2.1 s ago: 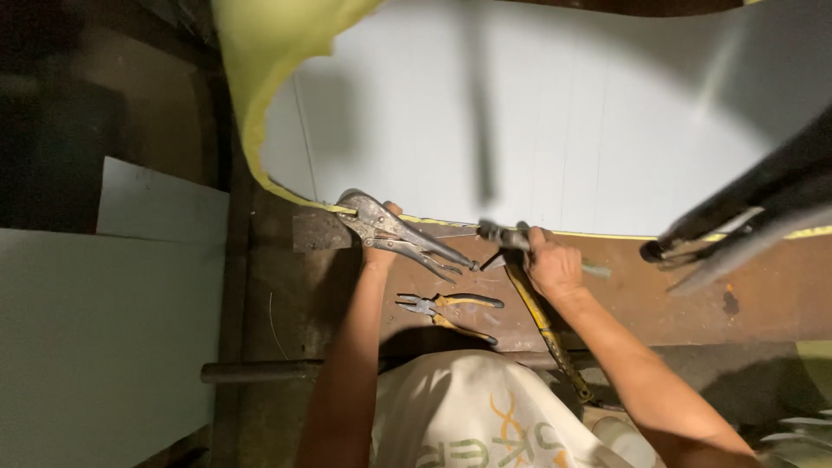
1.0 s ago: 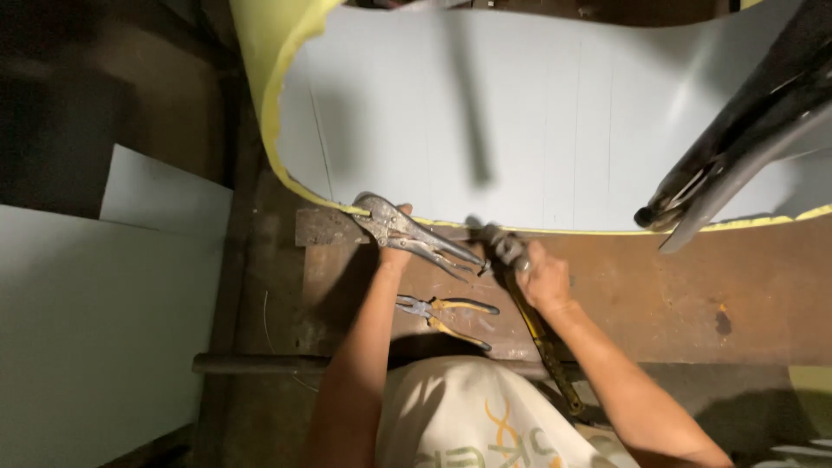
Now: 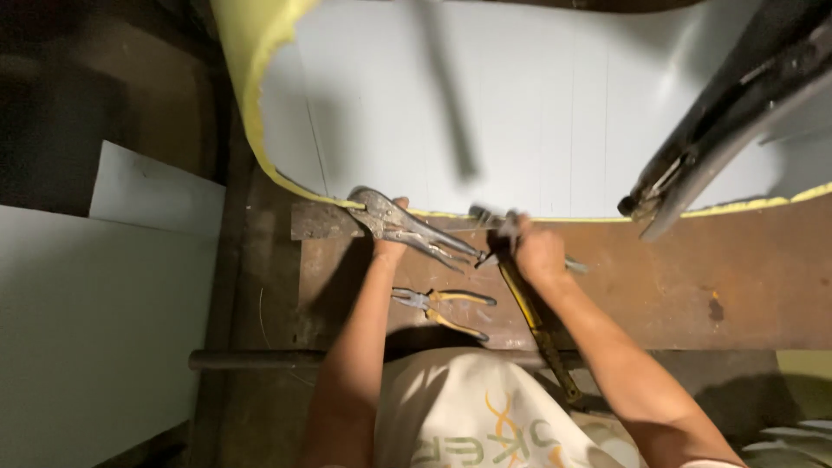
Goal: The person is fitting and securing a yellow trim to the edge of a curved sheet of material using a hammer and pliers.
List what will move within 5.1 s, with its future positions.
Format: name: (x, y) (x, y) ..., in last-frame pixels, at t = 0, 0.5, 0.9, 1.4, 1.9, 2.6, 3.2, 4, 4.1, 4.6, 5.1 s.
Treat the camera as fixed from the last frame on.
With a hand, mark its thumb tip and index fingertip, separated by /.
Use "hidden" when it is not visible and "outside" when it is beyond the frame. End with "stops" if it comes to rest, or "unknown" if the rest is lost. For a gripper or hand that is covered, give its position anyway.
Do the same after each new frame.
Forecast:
steel-handled ball-peen hammer: (516, 234) (541, 225) (541, 219) (542, 211) (549, 201) (543, 198) (554, 187) (554, 194) (552, 203) (559, 192) (555, 198)
silver locking pliers: (403, 227) (407, 231) (403, 235) (401, 234) (403, 235) (397, 239) (401, 242) (400, 245) (403, 240) stops
curved gray and yellow sheet with yellow edging: (523, 112) (530, 115) (526, 119) (529, 121) (530, 118) (521, 122) (529, 125) stops
right hand: (519, 233)/(523, 219) (544, 226)/(541, 219) (536, 218)/(535, 212) (541, 215)/(534, 206) (552, 202)/(543, 191) (547, 202)/(541, 198) (552, 194)/(551, 195) (555, 204)/(554, 202) (555, 208)/(553, 207) (552, 199)/(551, 196) (553, 210)/(549, 202)

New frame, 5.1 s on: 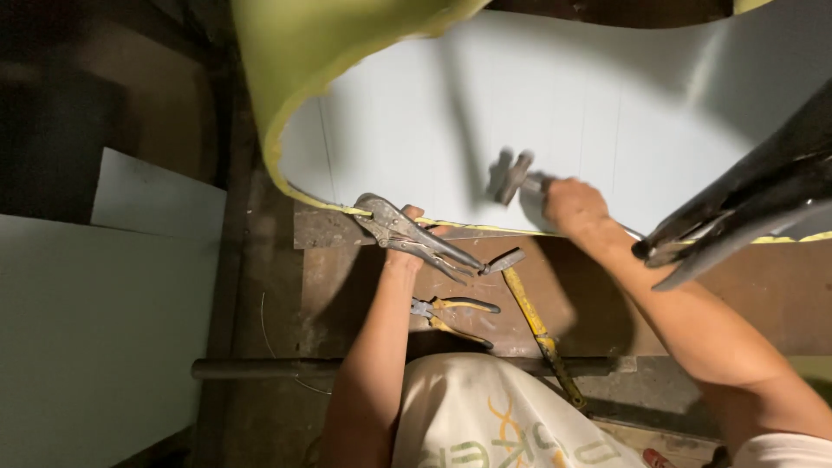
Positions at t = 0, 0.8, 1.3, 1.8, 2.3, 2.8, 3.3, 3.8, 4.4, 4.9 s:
steel-handled ball-peen hammer: (558, 195) (541, 205) (547, 204) (547, 207) (564, 196) (566, 202) (534, 200) stops
silver locking pliers: (408, 235) (408, 233) (408, 234) (407, 236) (403, 237) (396, 237) (411, 231) (402, 228) (407, 228) (585, 299)
left hand: (415, 210)/(416, 216) (415, 209)/(416, 211) (414, 206)/(413, 211) (416, 205)/(417, 213) (414, 209)/(415, 211) (399, 208)/(410, 210) (330, 218)/(330, 192) (313, 171)/(310, 189) (312, 179)/(310, 207) (321, 176)/(312, 202)
right hand: (554, 207)/(550, 199) (542, 213)/(536, 208) (543, 212)/(541, 214) (544, 209)/(541, 206) (563, 202)/(561, 204) (559, 209)/(563, 208) (469, 233)/(480, 219) (429, 255)/(438, 250) (432, 264)/(437, 249) (623, 327)/(613, 304)

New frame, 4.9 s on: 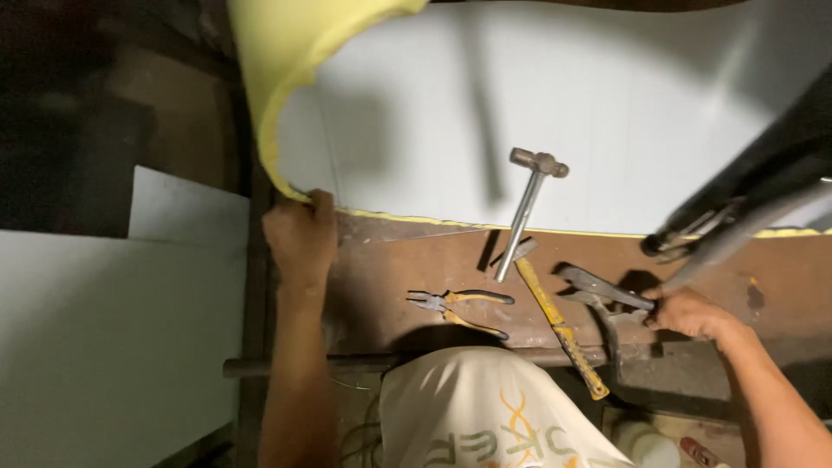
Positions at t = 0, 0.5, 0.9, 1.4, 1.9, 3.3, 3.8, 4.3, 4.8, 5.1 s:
steel-handled ball-peen hammer: (524, 208) (524, 208) (524, 208) (524, 208) (524, 208) (577, 253) (553, 241) (553, 246) (561, 222) (575, 202)
silver locking pliers: (606, 299) (663, 285) stops
curved gray and yellow sheet with yellow edging: (537, 118) (527, 118) (538, 101) (533, 95) (529, 97) (535, 90) (538, 91) stops
left hand: (322, 188)/(316, 213) (326, 202)/(321, 236) (373, 212)/(364, 242) (387, 225)/(383, 208) (388, 229)/(384, 218) (384, 219)/(376, 217) (377, 227)/(373, 220) (377, 230)/(376, 217) (376, 227)/(373, 222) (381, 226)/(379, 219)
right hand: (649, 327)/(638, 303) (711, 217)/(727, 212) (739, 157)/(751, 142) (750, 160)/(741, 158) (757, 151)/(743, 163) (556, 257)/(569, 263) (535, 237)/(550, 230) (531, 236)/(545, 232) (534, 219)/(549, 222) (549, 202)/(564, 203)

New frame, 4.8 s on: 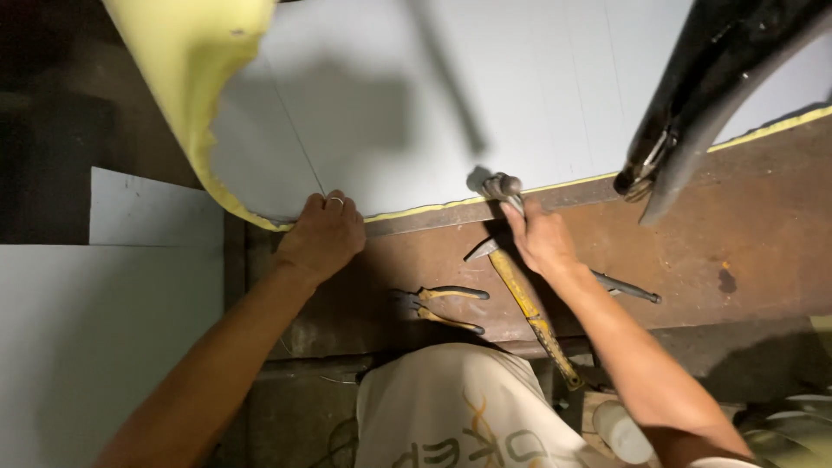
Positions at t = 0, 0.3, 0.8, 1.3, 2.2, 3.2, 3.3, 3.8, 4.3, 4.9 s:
steel-handled ball-peen hammer: (524, 213) (534, 193) (548, 182) (548, 170) (558, 155) (523, 216) (522, 224) (522, 227) (509, 215) (529, 189)
left hand: (337, 226)/(334, 220) (342, 224)/(340, 217) (342, 220)/(342, 215) (351, 223)/(347, 217) (349, 227)/(346, 222) stops
right hand: (506, 207)/(525, 209) (518, 190)/(537, 189) (549, 186)/(545, 182) (525, 175)/(538, 175) (539, 162)/(539, 168) (513, 215)/(510, 186) (510, 222)/(509, 194) (505, 223)/(506, 196) (495, 212)/(494, 184) (524, 194)/(516, 176)

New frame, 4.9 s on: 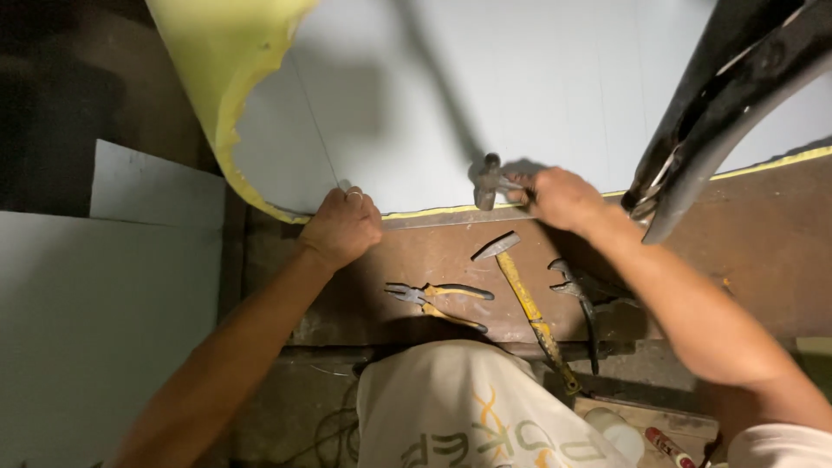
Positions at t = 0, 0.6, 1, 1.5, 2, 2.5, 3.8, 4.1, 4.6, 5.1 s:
steel-handled ball-peen hammer: (533, 191) (543, 177) (542, 183) (553, 158) (544, 176) (540, 183) (519, 195) (532, 185) (534, 176) (529, 188)
left hand: (351, 223)/(352, 220) (354, 226)/(354, 219) (351, 225)/(351, 222) (357, 223)/(355, 216) (358, 227)/(356, 221) (362, 226)/(360, 218) (356, 208)/(352, 200) stops
right hand: (525, 198)/(518, 181) (537, 196)/(552, 200) (530, 190)/(532, 188) (527, 174)/(543, 174) (528, 178)/(528, 176) (513, 188)/(521, 182) (489, 193)/(512, 187) (514, 191)/(531, 187) (519, 180)/(527, 176) (518, 192)/(523, 184)

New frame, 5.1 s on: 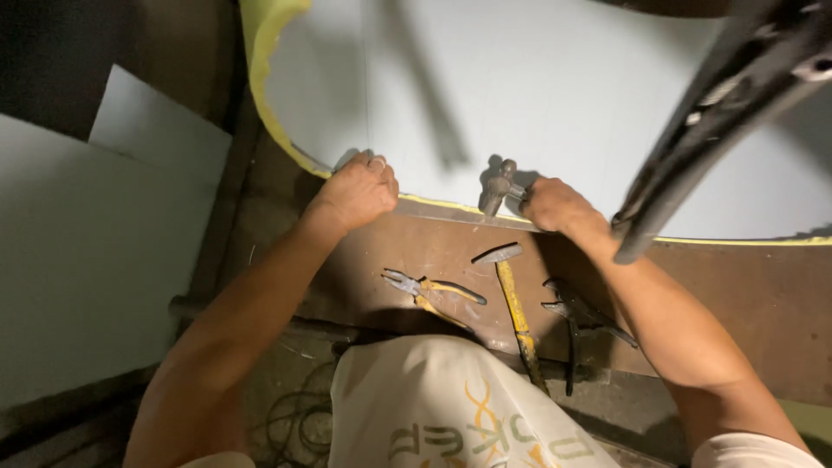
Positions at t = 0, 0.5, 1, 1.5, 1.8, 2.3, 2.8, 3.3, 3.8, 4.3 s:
steel-handled ball-peen hammer: (542, 203) (540, 205) (540, 201) (556, 177) (541, 187) (526, 214) (546, 188) (553, 193) (563, 189) (573, 214)
curved gray and yellow sheet with yellow edging: (550, 100) (543, 102) (550, 104) (552, 101) (551, 104) (549, 108) (555, 103) (562, 113) stops
right hand: (531, 204)/(536, 198) (526, 203)/(533, 194) (524, 200)/(529, 197) (528, 194)/(533, 191) (526, 195)/(530, 192) (520, 210)/(523, 208) (532, 189)/(538, 189) (539, 185)/(546, 189) (549, 192)/(555, 198) (543, 201)/(538, 191)

